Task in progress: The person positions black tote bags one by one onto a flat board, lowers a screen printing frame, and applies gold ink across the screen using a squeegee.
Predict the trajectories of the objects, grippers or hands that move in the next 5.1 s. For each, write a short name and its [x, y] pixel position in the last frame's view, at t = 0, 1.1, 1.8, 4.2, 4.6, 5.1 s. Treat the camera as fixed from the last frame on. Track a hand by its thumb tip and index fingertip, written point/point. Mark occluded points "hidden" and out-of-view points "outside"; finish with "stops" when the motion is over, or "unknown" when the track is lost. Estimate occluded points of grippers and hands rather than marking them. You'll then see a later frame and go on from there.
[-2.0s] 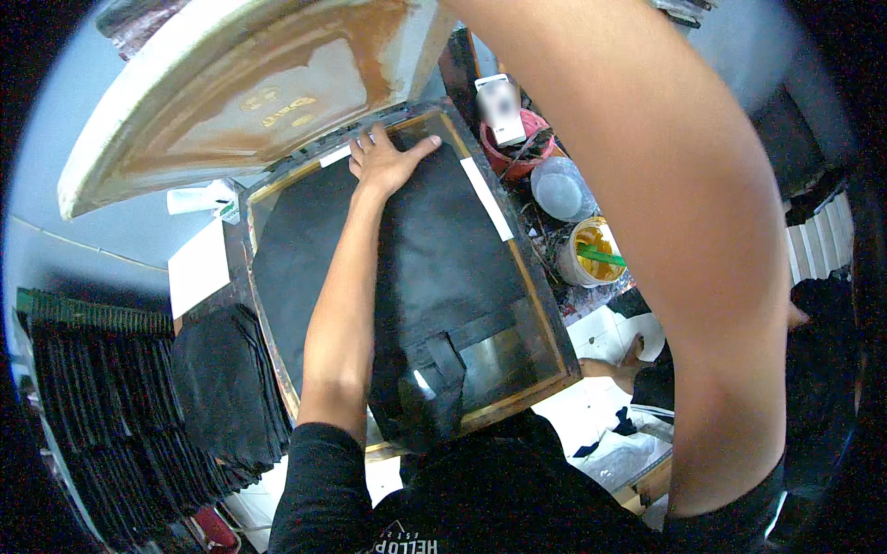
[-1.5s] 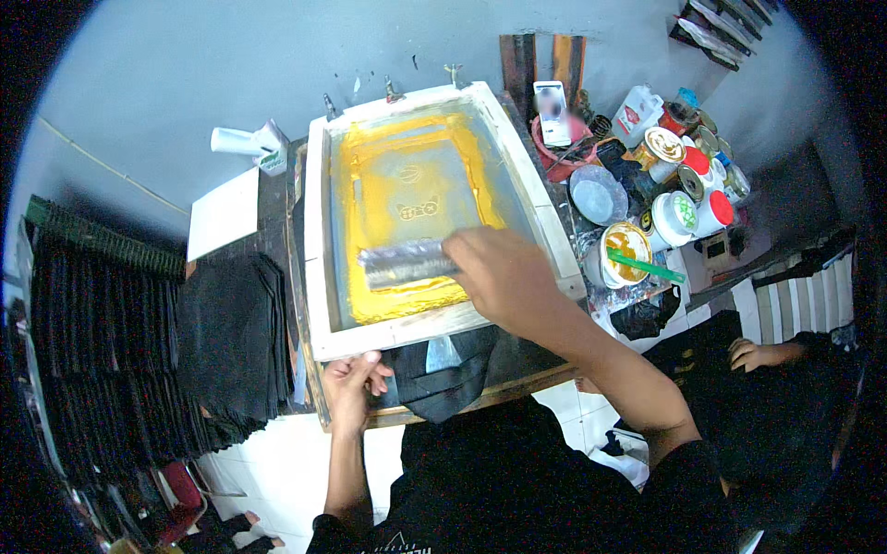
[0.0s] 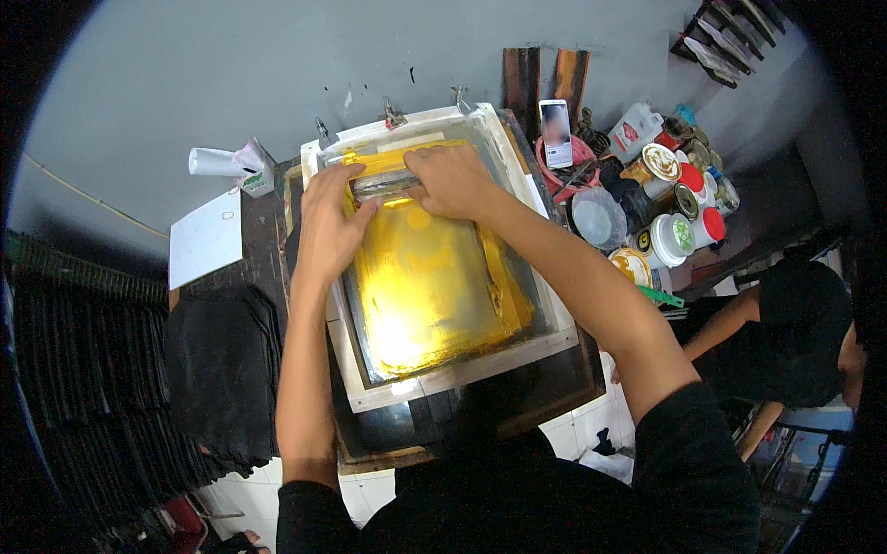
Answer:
wooden screen printing frame: [430, 252] [430, 252] [397, 63] [381, 56] [435, 246] [435, 247]
squeegee: [388, 184] [442, 346] outside hidden [427, 183] [432, 320]
black tote bag: [450, 409] [450, 409] [432, 270] hidden hidden hidden
black tote bag: hidden hidden hidden [434, 261] [458, 395] [458, 395]
left hand: [369, 203]/[359, 175] [406, 399]/[354, 357] [332, 332]/[304, 313] [501, 161]/[442, 131] [316, 371]/[335, 318] [405, 395]/[410, 408]
right hand: [414, 194]/[422, 172] [481, 355]/[473, 344] outside outside [497, 211]/[507, 179] [473, 322]/[469, 307]

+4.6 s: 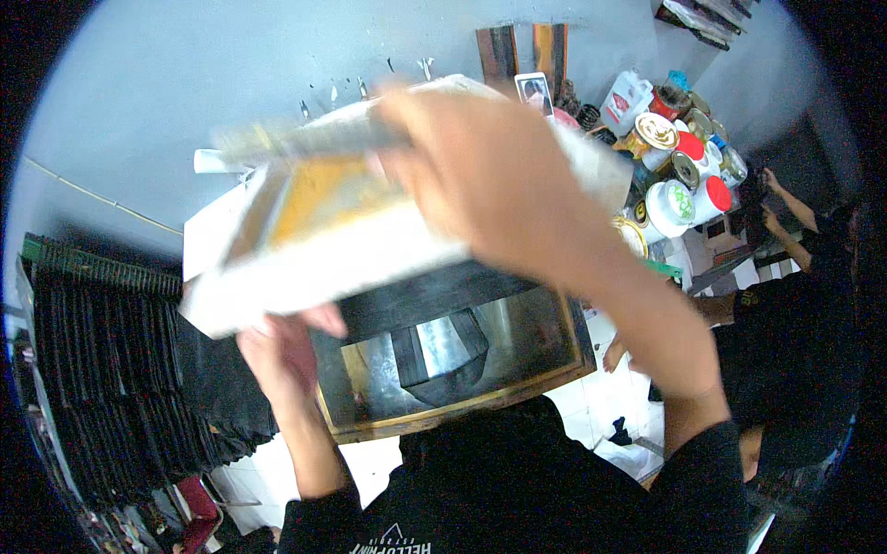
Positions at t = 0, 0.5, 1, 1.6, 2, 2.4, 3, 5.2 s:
wooden screen printing frame: [374, 208] [412, 223] [413, 231] [405, 226] [405, 226] [405, 226] [405, 226] hidden
squeegee: [319, 141] [392, 285] [373, 216] [362, 156] [370, 187] [386, 270] [399, 319] hidden
left hand: [261, 320]/[289, 279] [384, 368]/[391, 382] [389, 373]/[396, 389] [338, 251]/[334, 236] [354, 200]/[345, 181] [372, 285]/[362, 266] [370, 371]/[314, 338] [255, 357]/[251, 355]
right hand: [388, 156]/[398, 127] [432, 287]/[427, 271] [406, 207]/[402, 197] [385, 161]/[389, 137] [397, 191]/[400, 171] [418, 272]/[425, 253] [439, 321]/[437, 311] unknown

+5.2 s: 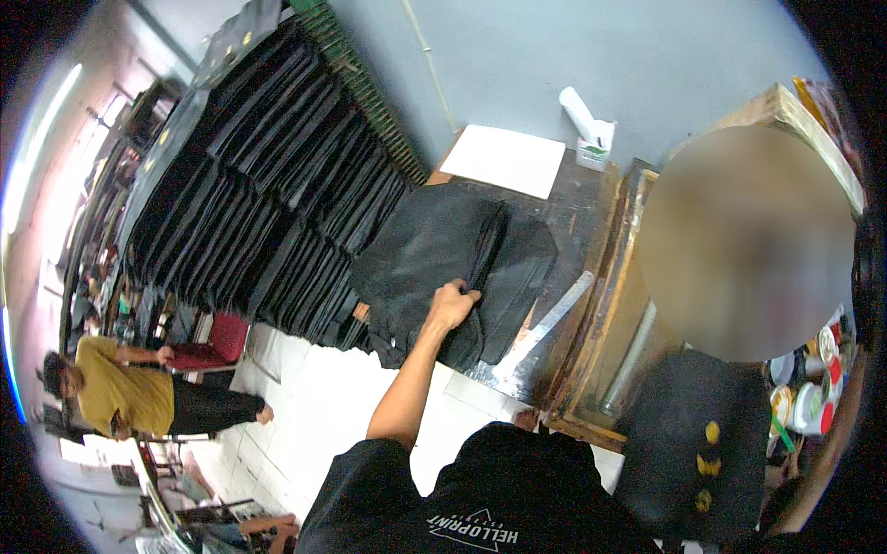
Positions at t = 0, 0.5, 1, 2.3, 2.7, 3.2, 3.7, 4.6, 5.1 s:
wooden screen printing frame: hidden [768, 151] [770, 143] [747, 133] [751, 134] [755, 137] [761, 141] [716, 226] [704, 293]
squeegee: hidden [812, 89] hidden hidden hidden hidden hidden [801, 201] [723, 332]
bunch of black tote bags: [450, 270] [459, 276] [624, 299] [643, 310] [654, 309] [653, 308] [655, 309] [658, 422] [658, 422]
left hand: [478, 292]/[463, 285] [498, 279]/[482, 281] [730, 326]/[719, 319] [738, 281]/[721, 228] [747, 282]/[727, 227] [747, 287]/[722, 228] [747, 285]/[721, 223] [744, 275]/[745, 268] [652, 385]/[653, 391]

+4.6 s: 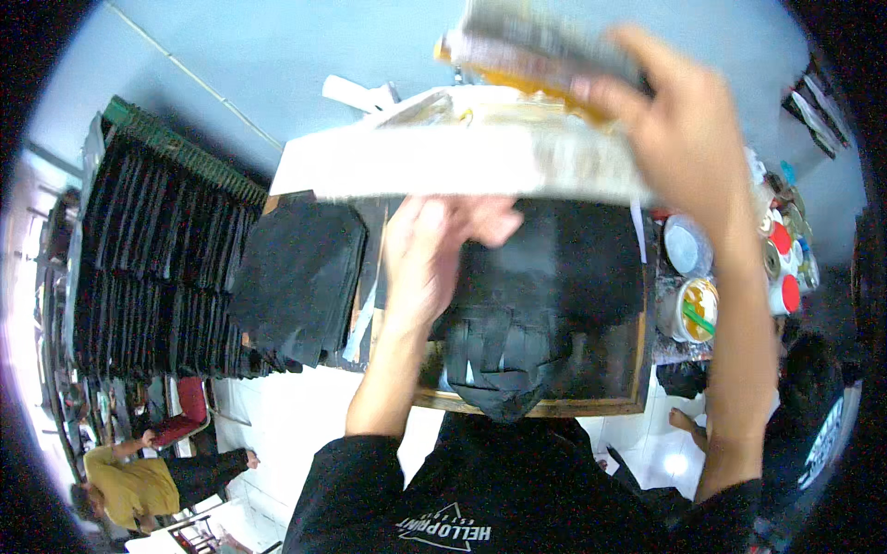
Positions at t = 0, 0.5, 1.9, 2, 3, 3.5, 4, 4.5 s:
wooden screen printing frame: [464, 145] [531, 215] [530, 221] [530, 221] [542, 204] [554, 61] [537, 22] [517, 43]
squeegee: [541, 55] [529, 260] [509, 160] [508, 163] [515, 289] outside outside hidden
black tote bag: hidden hidden hidden hidden hidden [518, 240] [592, 294] hidden
left hand: [439, 200]/[477, 183] [463, 337]/[476, 341] [493, 164]/[488, 145] [495, 171]/[489, 155] [456, 330]/[394, 273] [434, 257]/[401, 236] [425, 294]/[435, 284] [487, 307]/[490, 281]
right hand: [585, 88]/[602, 47] [562, 280]/[566, 256] [529, 175]/[539, 156] [530, 180]/[540, 162] [561, 298]/[560, 285] outside outside outside

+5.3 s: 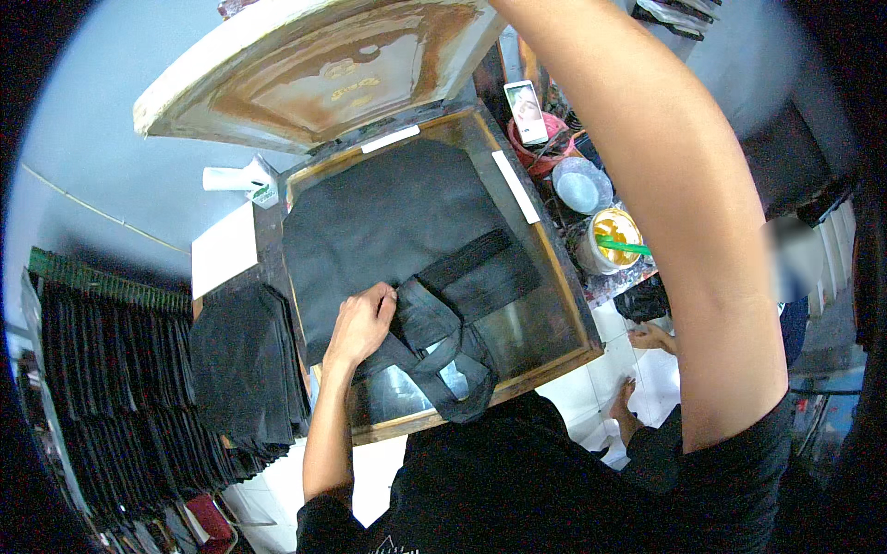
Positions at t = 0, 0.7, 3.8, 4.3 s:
wooden screen printing frame: [333, 72] [325, 70] hidden [415, 194]
black tote bag: [402, 249] [414, 251] [429, 258] [435, 350]
left hand: [394, 301]/[390, 294] [451, 327]/[467, 289] [484, 164]/[419, 131] [305, 332]/[327, 308]

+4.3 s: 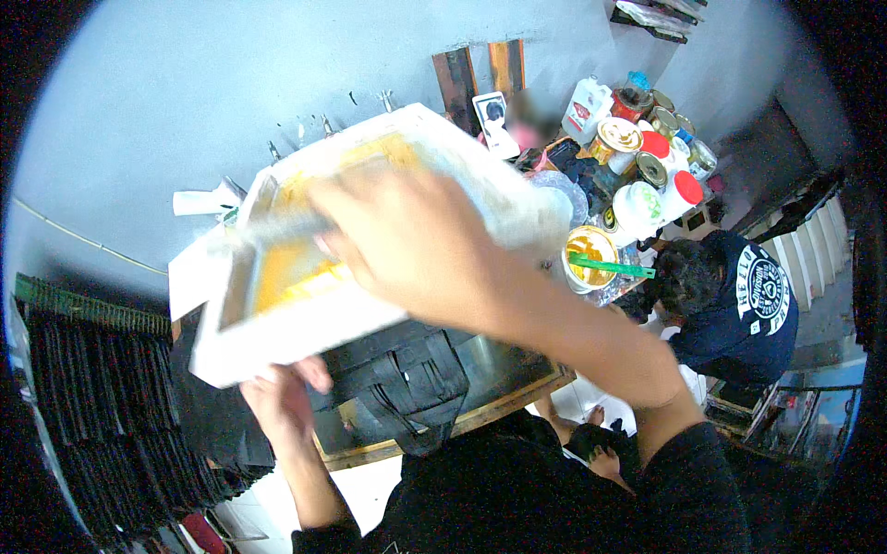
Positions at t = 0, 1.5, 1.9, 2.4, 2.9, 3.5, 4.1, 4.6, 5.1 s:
wooden screen printing frame: [360, 229] [375, 257] [375, 257] [375, 257] [375, 257] [348, 223] [304, 90] [302, 81] [296, 85]
squeegee: [277, 229] [321, 188] [323, 203] [347, 273] [383, 341] [352, 248] outside outside outside
left hand: [261, 371]/[284, 345] [336, 398]/[362, 388] [314, 217]/[307, 201] [338, 288]/[327, 273] [375, 394]/[329, 347] [324, 353]/[223, 328] [60, 357]/[66, 347] unknown
right hand: [327, 237]/[327, 201] [340, 181]/[338, 157] [352, 205]/[353, 187] [375, 276]/[378, 254] [413, 347]/[412, 338] [427, 255]/[400, 217] outside outside outside

